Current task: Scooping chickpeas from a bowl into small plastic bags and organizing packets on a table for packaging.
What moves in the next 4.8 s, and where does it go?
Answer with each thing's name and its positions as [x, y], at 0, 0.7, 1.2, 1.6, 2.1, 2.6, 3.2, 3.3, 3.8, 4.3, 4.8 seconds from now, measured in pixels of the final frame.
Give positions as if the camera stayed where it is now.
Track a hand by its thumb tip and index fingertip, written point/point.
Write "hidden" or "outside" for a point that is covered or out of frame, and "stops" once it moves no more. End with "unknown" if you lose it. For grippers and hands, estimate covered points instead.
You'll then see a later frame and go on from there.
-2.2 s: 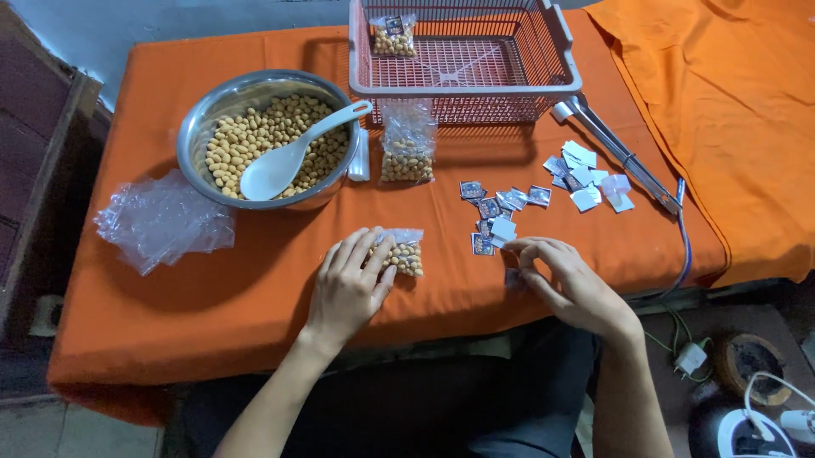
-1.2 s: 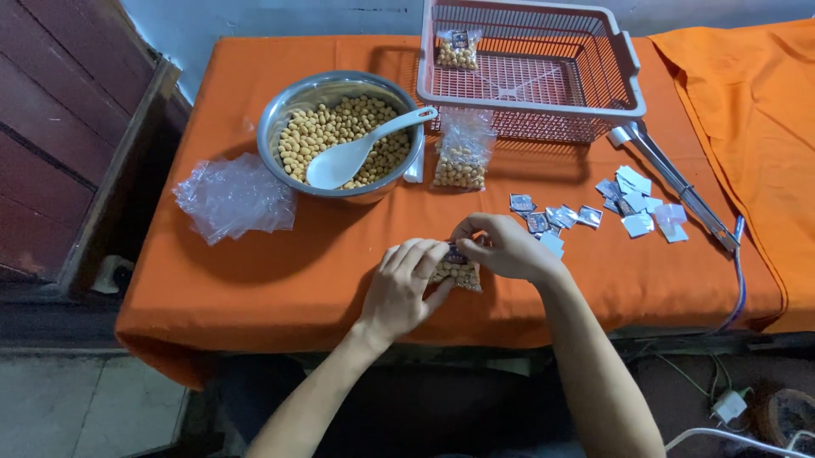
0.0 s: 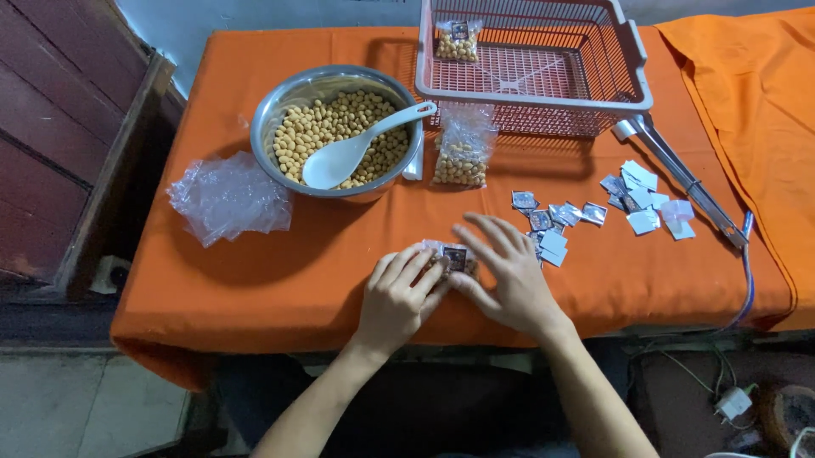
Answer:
small clear bag of chickpeas: [448, 262] [453, 281] [472, 147] [467, 40] [462, 48] stops
small dark printed label: [455, 258] [453, 270] [458, 175] [462, 110] [466, 41] stops
small clear bag of chickpeas: [461, 158] [461, 158] [461, 158] [461, 158] [461, 158] [465, 159] [445, 251] [449, 256] [468, 283] [463, 278] [467, 258]
left hand: [450, 281]/[443, 263] [450, 279]/[436, 236] [444, 273]/[414, 224] [442, 273]/[426, 232] [436, 261]/[420, 226] [446, 267]/[436, 237] [472, 266]/[465, 248] [482, 275]/[472, 241] [491, 283]/[491, 275] [493, 289]/[492, 273] [480, 232]/[479, 229]
right hand: [452, 279]/[454, 227] [461, 280]/[442, 256] [503, 152]/[483, 140] [470, 48]/[473, 40] [472, 20]/[471, 2] [482, 147]/[492, 119] [474, 248]/[470, 193] [475, 259]/[455, 213] [468, 230]/[459, 222] [525, 224]/[518, 153] [473, 275]/[475, 281]

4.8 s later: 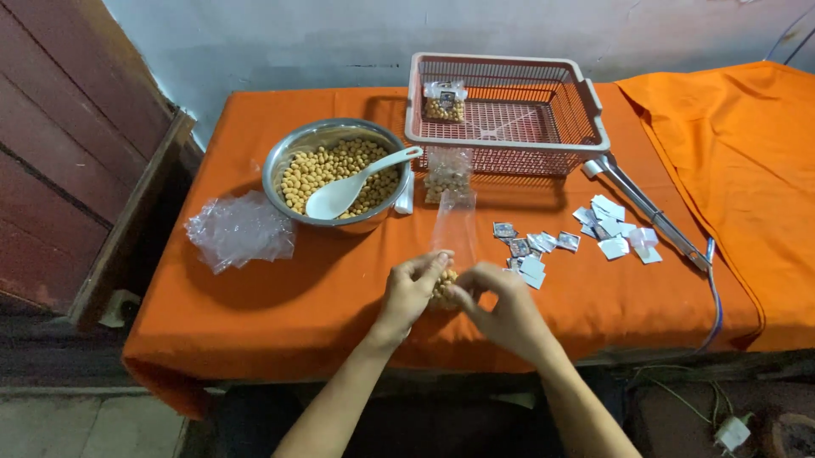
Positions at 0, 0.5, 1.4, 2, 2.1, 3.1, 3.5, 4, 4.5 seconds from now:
small clear bag of chickpeas: [447, 279] [434, 266] stops
left hand: [456, 254]/[457, 253] [432, 236]/[435, 233] [427, 241]/[425, 222] [403, 243]/[423, 236] [406, 242]/[422, 237] [421, 237]/[418, 223] [418, 241]/[416, 225] [405, 250]/[415, 249] [424, 247]/[420, 221]
right hand: [450, 290]/[452, 295] [443, 309]/[425, 287] [458, 240]/[455, 227] [463, 236]/[452, 225] [451, 243]/[446, 223] [448, 237]/[452, 229] [450, 245]/[452, 230] [462, 240]/[449, 228] [447, 246]/[447, 242]

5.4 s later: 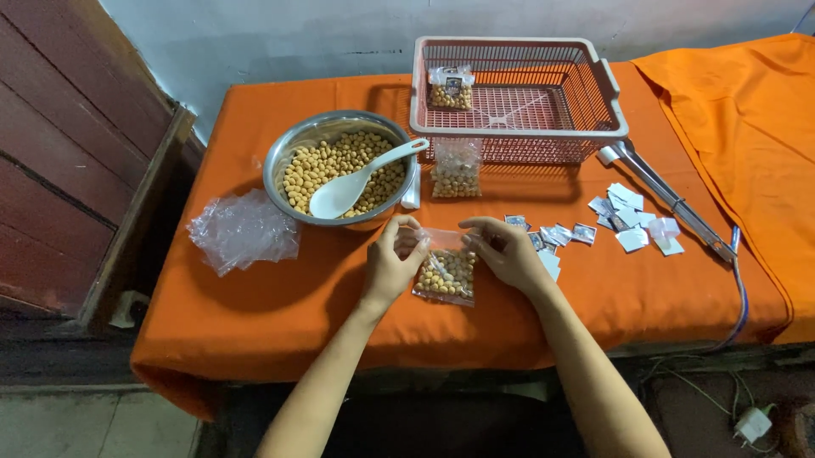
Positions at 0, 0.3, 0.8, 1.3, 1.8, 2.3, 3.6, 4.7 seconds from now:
left hand: [427, 240]/[419, 227] [427, 233]/[423, 232] [424, 233]/[417, 220] [426, 234]/[430, 219] [423, 240]/[432, 230] [426, 248]/[435, 247] [454, 291]/[447, 264] [454, 290]/[447, 263]
right hand: [464, 240]/[458, 225] [463, 250]/[461, 224] [468, 237]/[464, 224] [469, 246]/[468, 211] [471, 246]/[465, 239] [470, 252]/[469, 256] [537, 243]/[543, 230] [534, 246]/[527, 232]

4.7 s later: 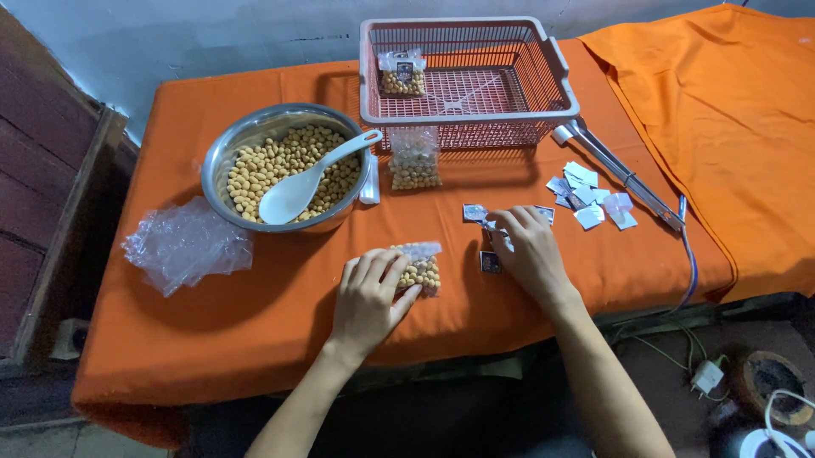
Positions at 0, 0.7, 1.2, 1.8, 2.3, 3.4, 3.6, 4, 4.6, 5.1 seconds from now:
small dark printed label: [499, 234] [447, 248] [415, 257] [409, 258] [402, 261] [402, 262] stops
left hand: [418, 285]/[408, 258] [426, 281]/[405, 261] [393, 267]/[393, 264] stops
right hand: [495, 232]/[487, 218] [448, 255]/[453, 215] [417, 257]/[429, 228] [409, 256]/[427, 231] [410, 262]/[380, 218] [408, 262]/[382, 205] [407, 269]/[378, 215] [409, 267]/[381, 216] [407, 268]/[384, 228] [405, 280]/[392, 267]

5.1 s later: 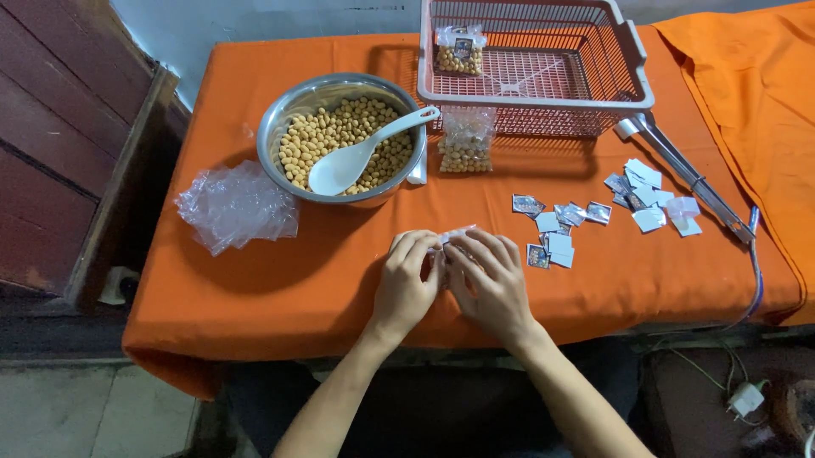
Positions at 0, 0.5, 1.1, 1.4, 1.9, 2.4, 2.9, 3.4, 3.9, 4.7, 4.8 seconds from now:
small clear bag of chickpeas: [456, 254] [456, 259] [471, 258] [494, 58] [455, 61] [465, 58] stops
small dark printed label: [454, 251] [455, 253] [470, 253] [469, 200] [468, 122] [467, 55] stops
small clear bag of chickpeas: [466, 148] [466, 148] [466, 148] [466, 148] [466, 148] [466, 148] [461, 148] [469, 152] [468, 177] [477, 198] [478, 206]
left hand: [439, 253]/[439, 249] [438, 256]/[440, 248] [433, 269]/[432, 236] [413, 271]/[402, 242] [413, 275]/[404, 245] [413, 266]/[401, 240] [448, 246]/[441, 222] [469, 181]/[435, 125] [481, 191]/[464, 146] [497, 197]/[496, 192] [503, 196]/[497, 192]
right hand: [454, 264]/[444, 250] [472, 239]/[473, 203] [478, 254]/[460, 243] [492, 73]/[486, 59] [466, 62]/[450, 56] [477, 51]/[475, 29] [473, 145]/[497, 133] [474, 166]/[478, 145] [473, 164]/[473, 156] [482, 129]/[475, 134] [508, 117]/[503, 94]

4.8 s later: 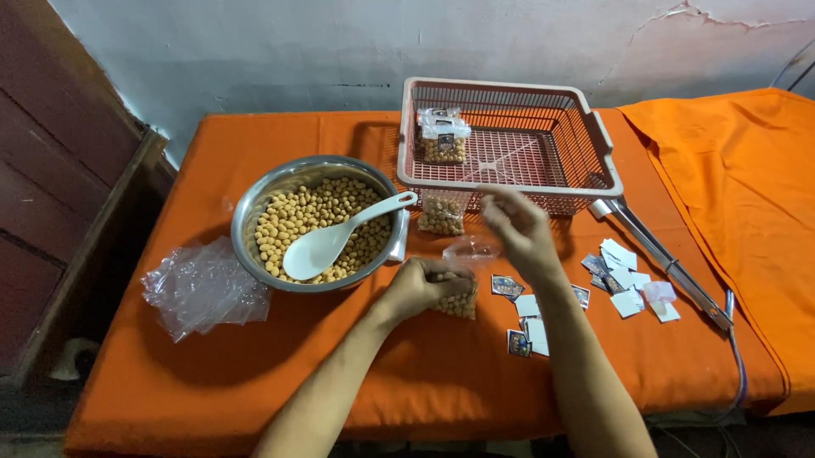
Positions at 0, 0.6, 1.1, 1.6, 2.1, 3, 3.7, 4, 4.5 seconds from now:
small clear bag of chickpeas: [456, 291] [453, 290] [454, 278] [445, 253] [444, 260] [455, 299] stops
left hand: [480, 285]/[475, 278] [473, 288]/[472, 278] [465, 281]/[473, 260] [456, 282]/[447, 236] [455, 297]/[449, 253] [450, 288]/[445, 275] [420, 267]/[422, 267] [426, 259]/[429, 254] [437, 271]/[429, 252]
right hand: [481, 214]/[476, 191] [518, 204]/[510, 181] [460, 252]/[457, 234] [444, 289]/[436, 242] [450, 290]/[445, 259] [453, 294]/[452, 284] [455, 298]/[444, 301] [470, 255]/[476, 232] [461, 265]/[459, 249]

